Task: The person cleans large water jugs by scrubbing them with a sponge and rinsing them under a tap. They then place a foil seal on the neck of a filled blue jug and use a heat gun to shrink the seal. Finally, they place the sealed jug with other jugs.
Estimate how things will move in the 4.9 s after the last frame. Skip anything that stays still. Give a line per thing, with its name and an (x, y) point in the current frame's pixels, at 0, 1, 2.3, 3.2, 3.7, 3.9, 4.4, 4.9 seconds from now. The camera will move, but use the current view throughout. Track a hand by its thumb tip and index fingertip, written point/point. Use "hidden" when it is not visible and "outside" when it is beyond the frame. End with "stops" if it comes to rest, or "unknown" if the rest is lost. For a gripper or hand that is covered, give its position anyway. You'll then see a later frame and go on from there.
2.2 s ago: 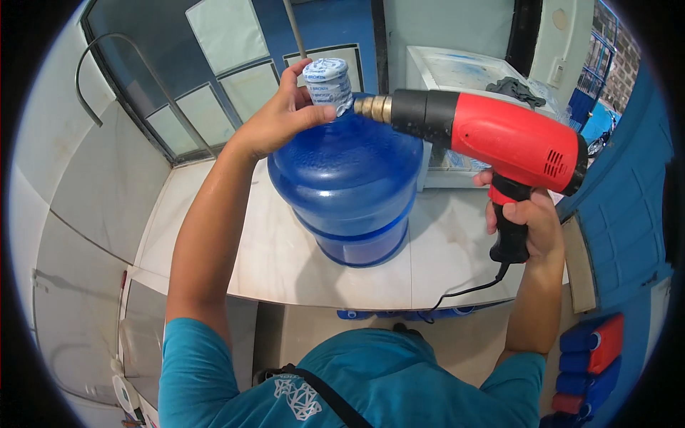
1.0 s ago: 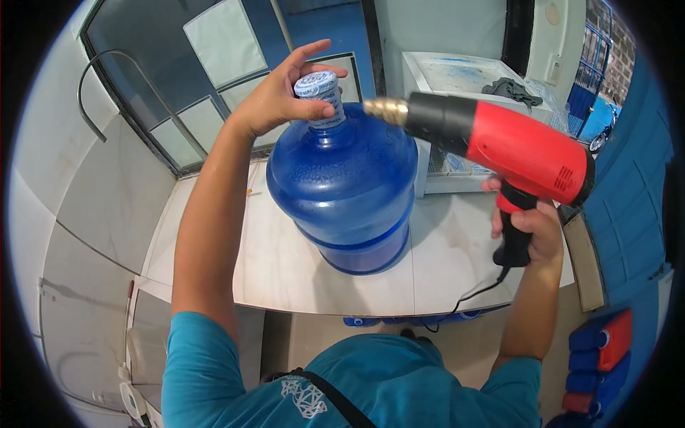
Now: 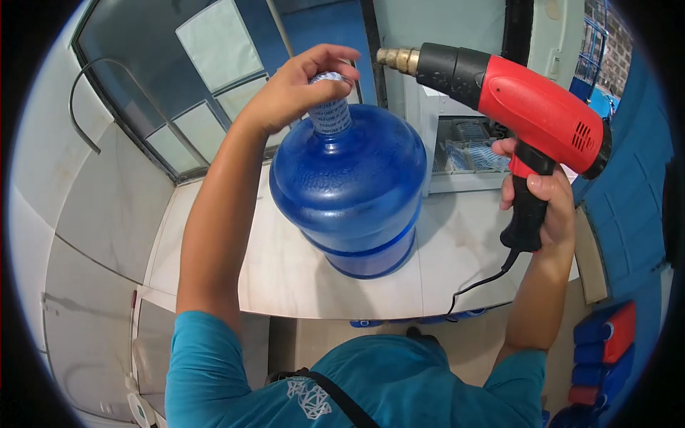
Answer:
blue round water jug with sealed neck: (350, 185) (354, 187) (506, 374) (625, 295) (617, 207) (608, 176) (561, 122) (507, 104)
red and black heat gun: (528, 110) (457, 51) (470, 66) (470, 66) (470, 66) (470, 66) (470, 66) hidden
left hand: (347, 79)/(347, 63) (217, 201)/(234, 190) (444, 325)/(440, 327) (609, 243)/(598, 255) (588, 176)/(585, 188) (577, 156)/(574, 167) (532, 113)/(531, 124) (482, 103)/(480, 113)
right hand: (535, 183)/(513, 134) (470, 74)/(477, 64) (584, 405)/(599, 382) unknown

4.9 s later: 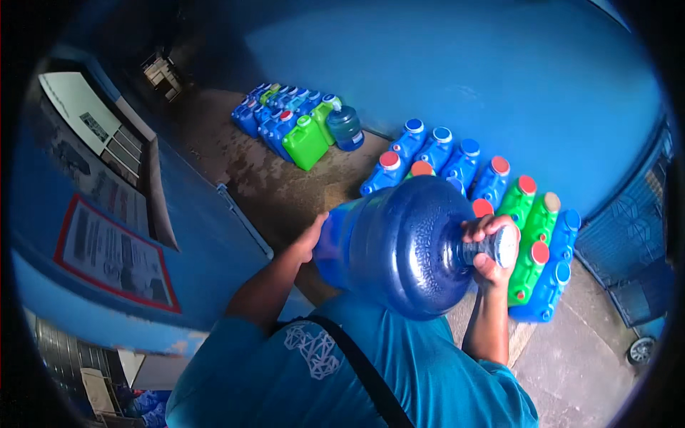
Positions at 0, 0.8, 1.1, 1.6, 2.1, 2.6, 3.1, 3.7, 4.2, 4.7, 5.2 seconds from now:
blue round water jug with sealed neck: (398, 247) (318, 145) (319, 142) (338, 167) (363, 151) (360, 128) (360, 128) hidden hidden hidden hidden
left hand: (326, 212)/(339, 224) (277, 150)/(287, 158) (287, 143)/(292, 157) (314, 161)/(317, 173) (351, 145)/(351, 152) (320, 176)/(326, 177) (320, 156)/(327, 157) (424, 265)/(437, 266) outside outside outside
right hand: (477, 261)/(490, 228) (338, 104)/(346, 98) (340, 113)/(347, 112) (361, 152)/(367, 156) (374, 159)/(382, 165) (350, 135)/(362, 137) (332, 255)/(333, 266) (338, 324)/(339, 331) (313, 404)/(310, 408) (252, 403)/(253, 399) outside

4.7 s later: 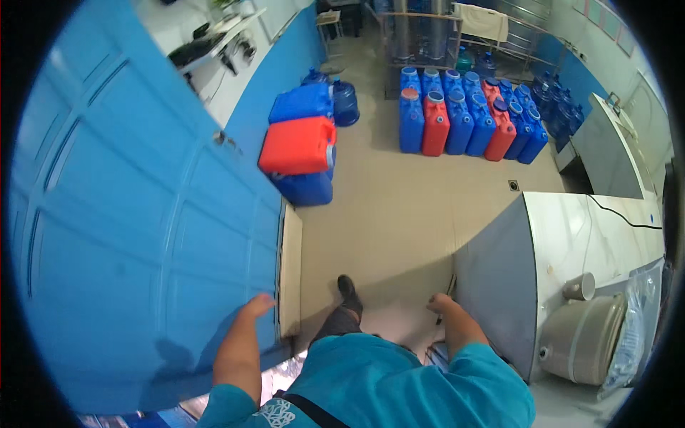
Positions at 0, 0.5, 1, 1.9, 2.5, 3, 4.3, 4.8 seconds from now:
clear round water jug: hidden hidden hidden (634, 150) (632, 163) (636, 169) (631, 160) (632, 165)
small blue jug cap: (652, 217) (652, 217) (652, 217) (652, 217) (652, 202) (655, 186) hidden hidden
left hand: (275, 302)/(268, 298) (322, 176)/(320, 178) (442, 112)/(440, 111) (553, 102)/(551, 101) (640, 161)/(640, 156) (636, 166)/(639, 168) (632, 153)/(632, 151) (630, 159)/(635, 162)
right hand: (428, 305)/(431, 301) (441, 203)/(443, 200) (539, 125)/(541, 124) (618, 251)/(618, 269) (645, 213)/(649, 219) (649, 194)/(651, 200) (646, 270)/(645, 278) (640, 164)/(641, 167)

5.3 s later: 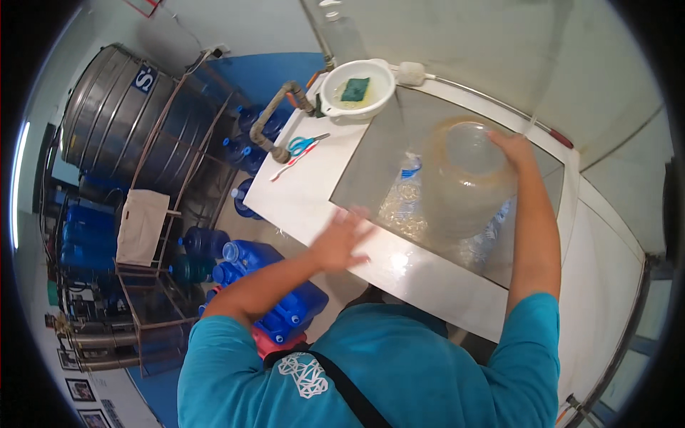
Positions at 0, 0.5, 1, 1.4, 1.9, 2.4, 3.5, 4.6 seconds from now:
clear round water jug: (466, 177) (457, 183) (466, 187) (463, 195) (486, 197) (462, 180) (464, 189) (482, 197)
small blue jug cap: hidden (496, 152) hidden hidden hidden hidden hidden (574, 281)
left hand: (366, 258)/(375, 224) (347, 194)/(334, 159) (410, 171)/(415, 139) (508, 181)/(491, 140) (530, 161)/(513, 122) (490, 173)/(473, 135) (481, 195)/(481, 159) (471, 222)/(475, 185)
right hand: (486, 138)/(507, 137) (478, 154)/(506, 151) (497, 166)/(512, 183) (524, 255)/(523, 252) (544, 400)/(546, 406) (559, 178)/(561, 171) (559, 257)/(562, 252) (554, 267)/(558, 262)

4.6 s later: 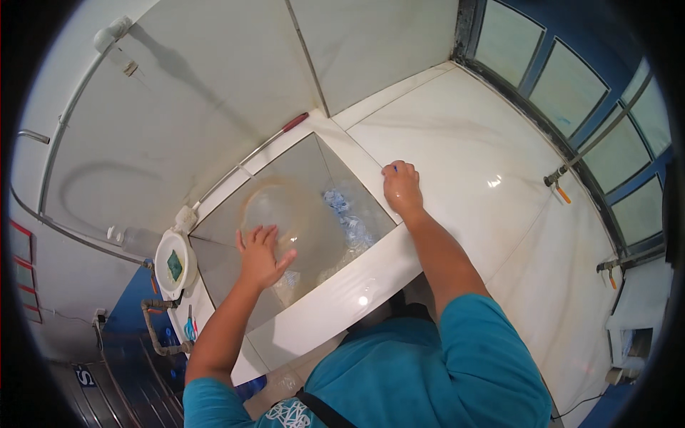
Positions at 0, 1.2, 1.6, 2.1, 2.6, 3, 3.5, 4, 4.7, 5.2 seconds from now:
clear round water jug: (287, 227) (273, 234) (277, 225) (276, 228) (280, 254) (257, 230) (250, 155) (217, 147) (245, 184) (232, 177)
small blue jug cap: (395, 167) hidden hidden hidden hidden hidden hidden (324, 35) (329, 103) (306, 80)
left hand: (293, 250)/(273, 229) (299, 248)/(271, 228) (231, 300)/(210, 290) (172, 311)/(161, 314) (218, 291)/(203, 285) (181, 264)/(204, 265) (242, 220)/(261, 206) (254, 207)/(266, 193) (290, 236)/(278, 216) (293, 238)/(284, 218)
right hand: (388, 178)/(386, 172) (280, 192)/(294, 173) (258, 191)/(280, 173) (255, 193)/(281, 168) (274, 241)/(295, 211) (256, 185)/(300, 175) (211, 51)/(302, 44) (184, 36)/(260, 35) (220, 109)/(273, 99) (193, 61)/(242, 69)

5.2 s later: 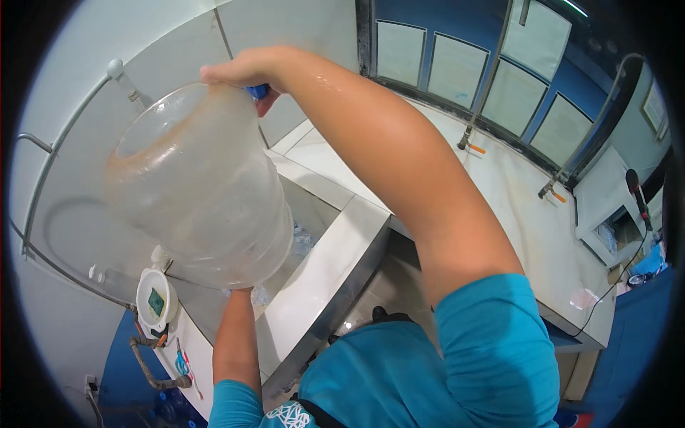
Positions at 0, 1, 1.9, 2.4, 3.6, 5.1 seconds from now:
clear round water jug: (203, 187) (218, 112) (227, 81) (214, 27) (272, 57) (472, 169)
small blue jug cap: (258, 91) (395, 213) (438, 291) (457, 323) hidden (479, 322)
left hand: (258, 254)/(247, 236) (287, 202)/(274, 192) (294, 173)/(284, 158) (288, 116)/(284, 107) (345, 160)/(338, 154) (502, 91)/(479, 57)
right hand: (199, 78)/(218, 91) (390, 216)/(392, 210) (430, 290)/(433, 289) (452, 323)/(454, 323) (460, 357)/(461, 357) (474, 318)/(475, 314)

